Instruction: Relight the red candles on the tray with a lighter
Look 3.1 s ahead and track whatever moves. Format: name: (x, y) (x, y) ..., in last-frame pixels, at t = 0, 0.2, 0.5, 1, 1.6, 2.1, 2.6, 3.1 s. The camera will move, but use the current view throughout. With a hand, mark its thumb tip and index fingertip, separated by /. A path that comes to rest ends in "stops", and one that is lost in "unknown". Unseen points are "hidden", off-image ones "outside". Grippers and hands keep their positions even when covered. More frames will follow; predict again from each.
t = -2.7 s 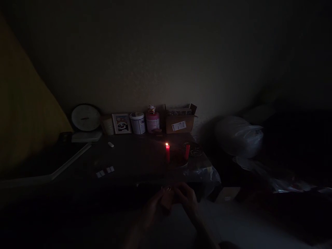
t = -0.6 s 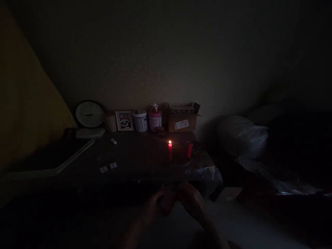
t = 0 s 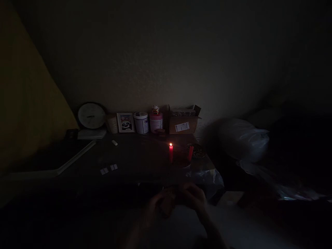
red matchbox: (168, 202) (167, 198) (165, 194) (165, 193) (165, 193) (169, 188) (168, 190) (165, 189)
left hand: (168, 191)/(173, 191) (166, 188)/(170, 185) (163, 187)/(165, 182) (161, 183)/(166, 183) unknown
right hand: (181, 189)/(181, 192) (185, 186)/(185, 188) (173, 197)/(174, 184) (168, 202)/(169, 182) (170, 199)/(168, 188) (174, 196)/(176, 183) (173, 197)/(174, 184) (179, 193)/(178, 183)

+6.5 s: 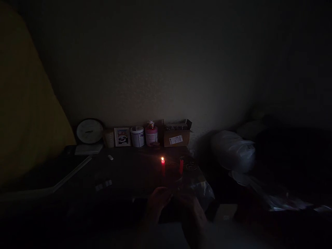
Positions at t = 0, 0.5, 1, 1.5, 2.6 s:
red matchbox: (167, 197) (153, 201) (138, 212) hidden hidden
wooden matchstick: hidden (190, 184) (194, 176) (192, 168) (185, 160)
left hand: (170, 190)/(170, 191) (155, 196)/(155, 194) (139, 204)/(139, 201) (138, 204)/(139, 202) unknown
right hand: (180, 202)/(176, 195) (195, 187)/(193, 185) (198, 179)/(197, 179) (196, 171)/(195, 171) (189, 161)/(189, 162)

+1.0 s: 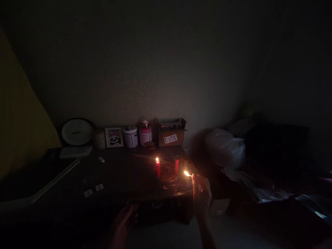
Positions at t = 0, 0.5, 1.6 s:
wooden matchstick: (190, 175) (188, 167) (180, 160)
right hand: (194, 178)/(192, 178) (191, 171)/(190, 170) (185, 161)/(184, 162)

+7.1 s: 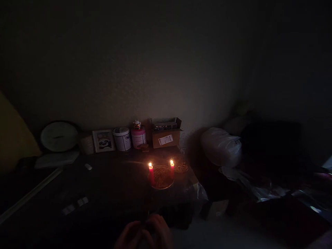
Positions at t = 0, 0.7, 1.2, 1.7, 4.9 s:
right hand: (143, 232)/(145, 229) (142, 235)/(142, 231) (140, 237)/(142, 233) (141, 238)/(141, 234) unknown

